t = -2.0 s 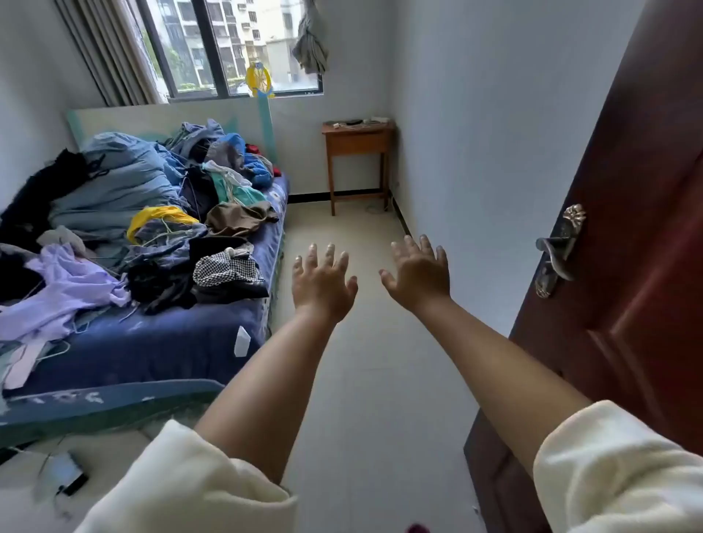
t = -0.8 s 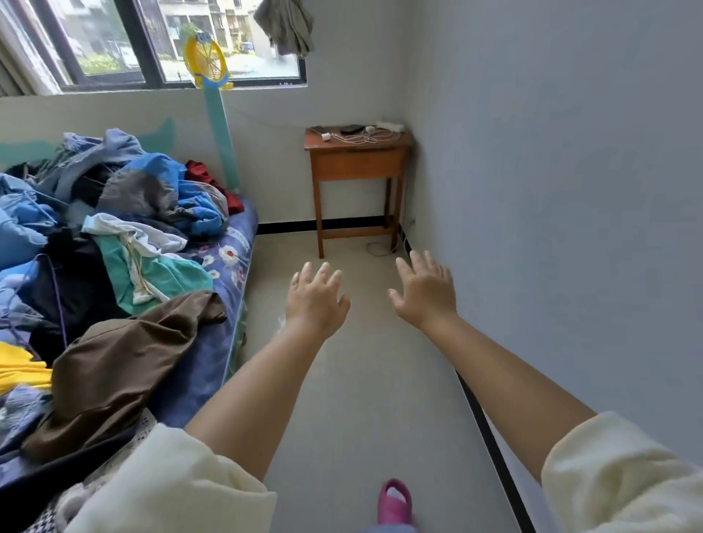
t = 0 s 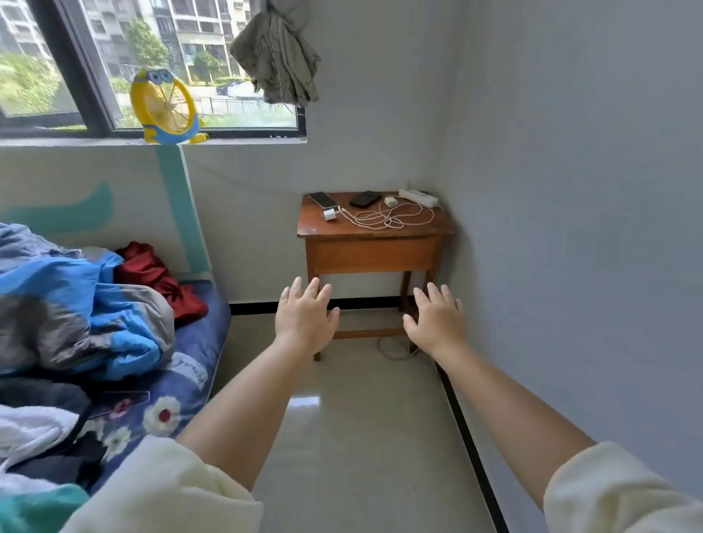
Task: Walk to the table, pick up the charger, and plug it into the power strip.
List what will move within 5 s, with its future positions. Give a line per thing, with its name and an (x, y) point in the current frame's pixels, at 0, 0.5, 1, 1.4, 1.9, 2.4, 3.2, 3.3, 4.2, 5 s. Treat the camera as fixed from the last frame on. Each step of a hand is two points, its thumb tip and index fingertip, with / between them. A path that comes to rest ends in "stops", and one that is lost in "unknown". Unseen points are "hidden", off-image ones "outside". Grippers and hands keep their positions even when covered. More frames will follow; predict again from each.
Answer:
white charger adapter: (390, 201) (390, 201) (390, 201) (390, 201) (387, 204) (389, 207) (415, 188) (417, 187) (420, 186) (414, 184)
left hand: (336, 305)/(327, 281) (365, 206)/(360, 195) (354, 191)/(350, 185) (364, 190)/(363, 187) (368, 197)/(367, 195) (369, 189)/(367, 195) (388, 201)/(389, 197) stops
right hand: (406, 313)/(415, 286) (400, 210)/(407, 197) (387, 198)/(391, 189) (384, 196)/(391, 192) (382, 197)/(384, 194) (385, 200)/(384, 199) (414, 184)/(415, 181) (417, 183)/(418, 179) (420, 182)/(424, 180) (414, 183)/(415, 180)

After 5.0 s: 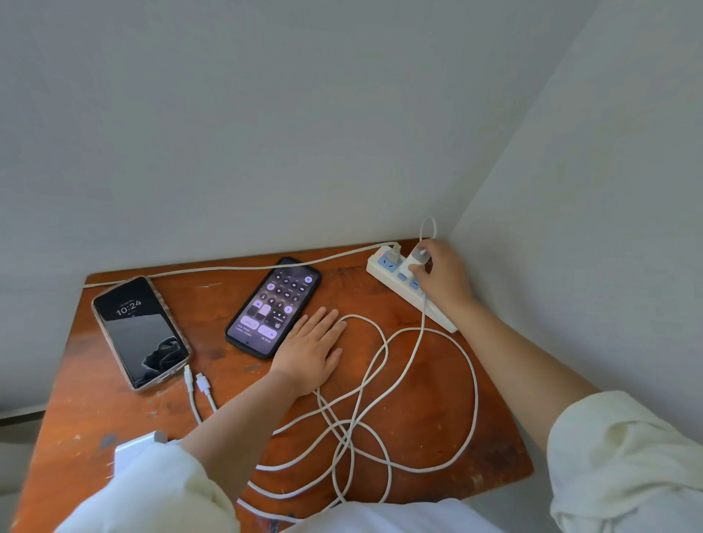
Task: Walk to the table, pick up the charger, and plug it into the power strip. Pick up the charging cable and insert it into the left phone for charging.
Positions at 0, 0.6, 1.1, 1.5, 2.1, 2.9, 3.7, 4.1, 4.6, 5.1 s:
white charging cable: (354, 424) (354, 422) (353, 424) (352, 422) (352, 422) (352, 422) (352, 422) (352, 422) (291, 459) (259, 449)
left hand: (343, 341)/(345, 311) (342, 341)/(345, 311) (343, 342)/(346, 311) (341, 341)/(344, 311) (342, 342)/(345, 311) (341, 342)/(344, 311) (254, 369)/(253, 333) (181, 424)/(183, 394) (152, 460)/(173, 409) (149, 478)/(176, 421)
right hand: (416, 261)/(419, 244) (406, 284)/(410, 271) (404, 284)/(410, 271) (404, 293)/(410, 271) (408, 290)/(411, 272) (416, 282)/(411, 258) (366, 340)/(367, 308) (304, 460)/(305, 433) (288, 467)/(304, 469) (255, 464)/(263, 459)

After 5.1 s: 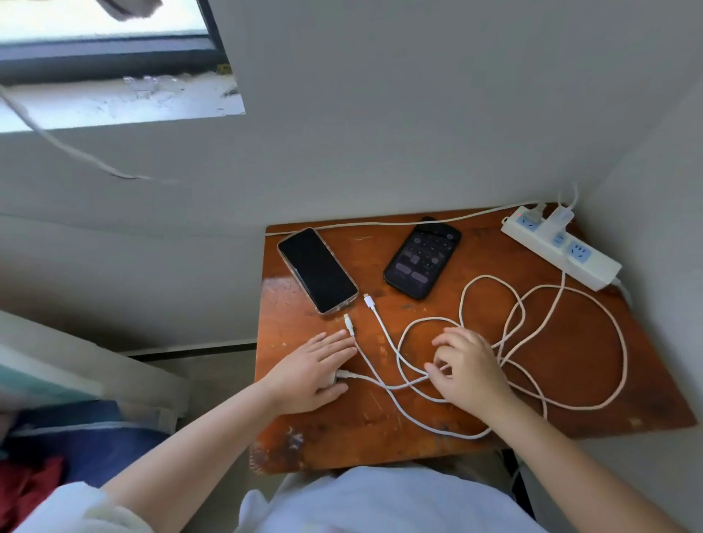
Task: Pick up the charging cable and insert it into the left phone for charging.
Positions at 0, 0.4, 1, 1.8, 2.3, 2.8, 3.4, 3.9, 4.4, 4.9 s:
smartphone in clear case: (317, 270) (317, 270) (317, 272) (305, 289) (304, 293) (304, 296) (308, 302) (312, 301) (317, 302) (318, 302)
white charging cable: (423, 373) (375, 310) stops
white charging cable: (395, 388) (356, 329) (357, 313) (365, 321) (364, 319) (361, 322) (368, 323) (371, 325) (377, 323) (378, 325)
left hand: (355, 376)/(362, 339) (306, 325)/(319, 297) (316, 308)/(357, 273) (330, 323)/(353, 272) (333, 326)/(351, 274) (333, 327)/(351, 273) (340, 336)/(362, 281) (346, 334)/(366, 278) stops
right hand: (428, 380)/(436, 377) (354, 329)/(360, 324) (365, 323)/(364, 318) (379, 347)/(373, 341) (378, 322)/(374, 321) (366, 348)/(366, 343) (380, 325)/(376, 328) (383, 332)/(379, 335) (384, 341)/(382, 340) (387, 330)/(385, 333)

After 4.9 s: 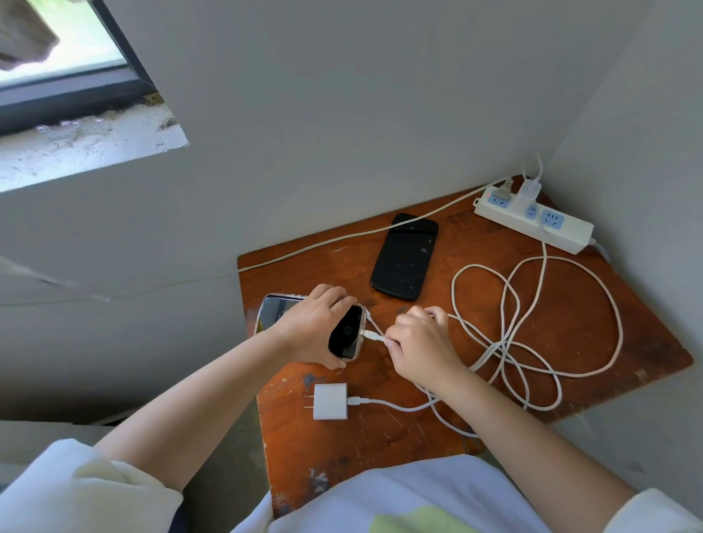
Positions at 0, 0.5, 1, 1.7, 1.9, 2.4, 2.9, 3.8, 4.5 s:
smartphone in clear case: (311, 326) (310, 326) (296, 316) (290, 318) (291, 321) (291, 324) (293, 327) (300, 327) (300, 287)
white charging cable: (376, 324) (376, 324) (376, 324) (361, 327) (360, 327) (359, 333) (361, 333) (365, 340) (372, 333)
white charging cable: (379, 337) (378, 335) (375, 351) (362, 354) stops
left hand: (353, 354)/(360, 291) (354, 353)/(359, 289) (339, 343)/(341, 279) (333, 344)/(337, 283) (332, 348)/(339, 286) (332, 352)/(341, 289) (335, 353)/(342, 290) (344, 356)/(354, 294) (320, 325)/(348, 275)
right hand: (389, 340)/(388, 344) (388, 336)/(388, 337) (380, 345)/(379, 343) (365, 320)/(362, 316) (365, 323)/(363, 321) (366, 344)/(364, 340) (368, 347)/(367, 343) (372, 354)/(369, 349) (397, 349)/(396, 319)

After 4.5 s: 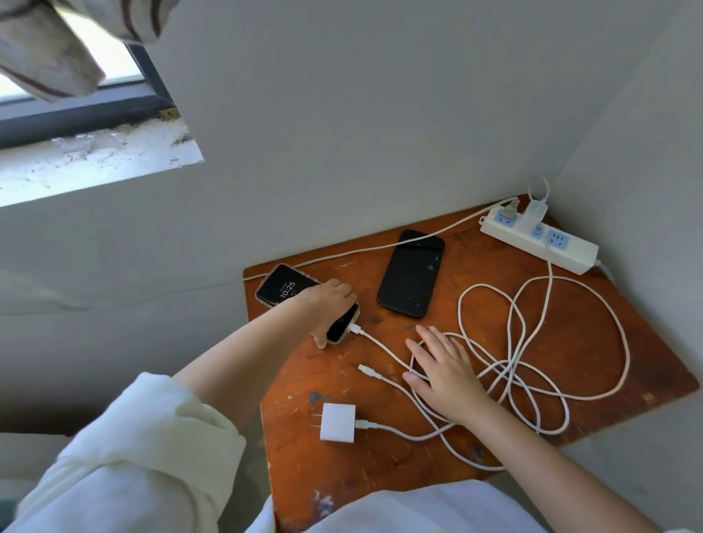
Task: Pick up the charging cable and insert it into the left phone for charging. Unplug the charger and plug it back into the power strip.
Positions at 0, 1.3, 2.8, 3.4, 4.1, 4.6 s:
white charger adapter: (337, 422) (337, 422) (337, 422) (364, 415) (620, 266) (593, 232)
white charging cable: (398, 386) (398, 386) (398, 386) (389, 433) (543, 278) (545, 284)
left hand: (326, 342)/(354, 291) (314, 390)/(307, 342) (312, 394)/(306, 344) (312, 392)/(304, 364) (479, 299)/(471, 273) (489, 290)/(473, 262)
right hand: (406, 370)/(403, 337) (394, 377)/(400, 335) (359, 399)/(364, 368) (362, 436)/(365, 387) (613, 280)/(629, 252) (601, 237)/(594, 209)

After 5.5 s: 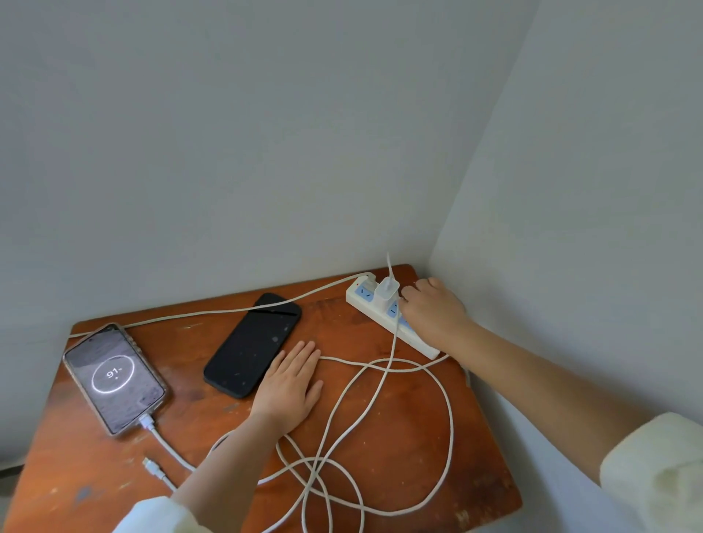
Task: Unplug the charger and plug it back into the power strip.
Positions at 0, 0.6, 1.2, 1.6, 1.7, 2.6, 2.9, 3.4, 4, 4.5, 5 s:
white charger adapter: (403, 299) (414, 296) hidden hidden hidden (461, 351) (426, 423) (408, 433) (424, 377) (419, 306) (419, 300)
white charging cable: (171, 451) (171, 451) (171, 451) (171, 451) (171, 451) (171, 451) (176, 402) (164, 448) stops
white charging cable: (368, 366) (368, 364) (374, 375) (384, 364) (384, 362) (321, 384) (237, 467) (321, 456) (358, 433) (368, 350) (366, 338)
left hand: (323, 371)/(319, 338) (323, 372)/(319, 339) (328, 375)/(336, 366) (309, 363)/(307, 353) (306, 360)/(304, 350) (290, 378)/(282, 378) (176, 456)/(192, 444) (257, 470)/(270, 438) (323, 386)/(323, 368) (344, 365)/(335, 330) (361, 368)/(358, 333)
right hand: (412, 309)/(402, 295) (416, 332)/(414, 306) (452, 329)/(440, 339) (453, 358)/(450, 358) (453, 355)/(457, 363) (367, 394)/(368, 393) (286, 471)/(279, 472) (409, 451)/(391, 421) (428, 380)/(425, 364) (429, 289)/(424, 293) (432, 286)/(430, 287)

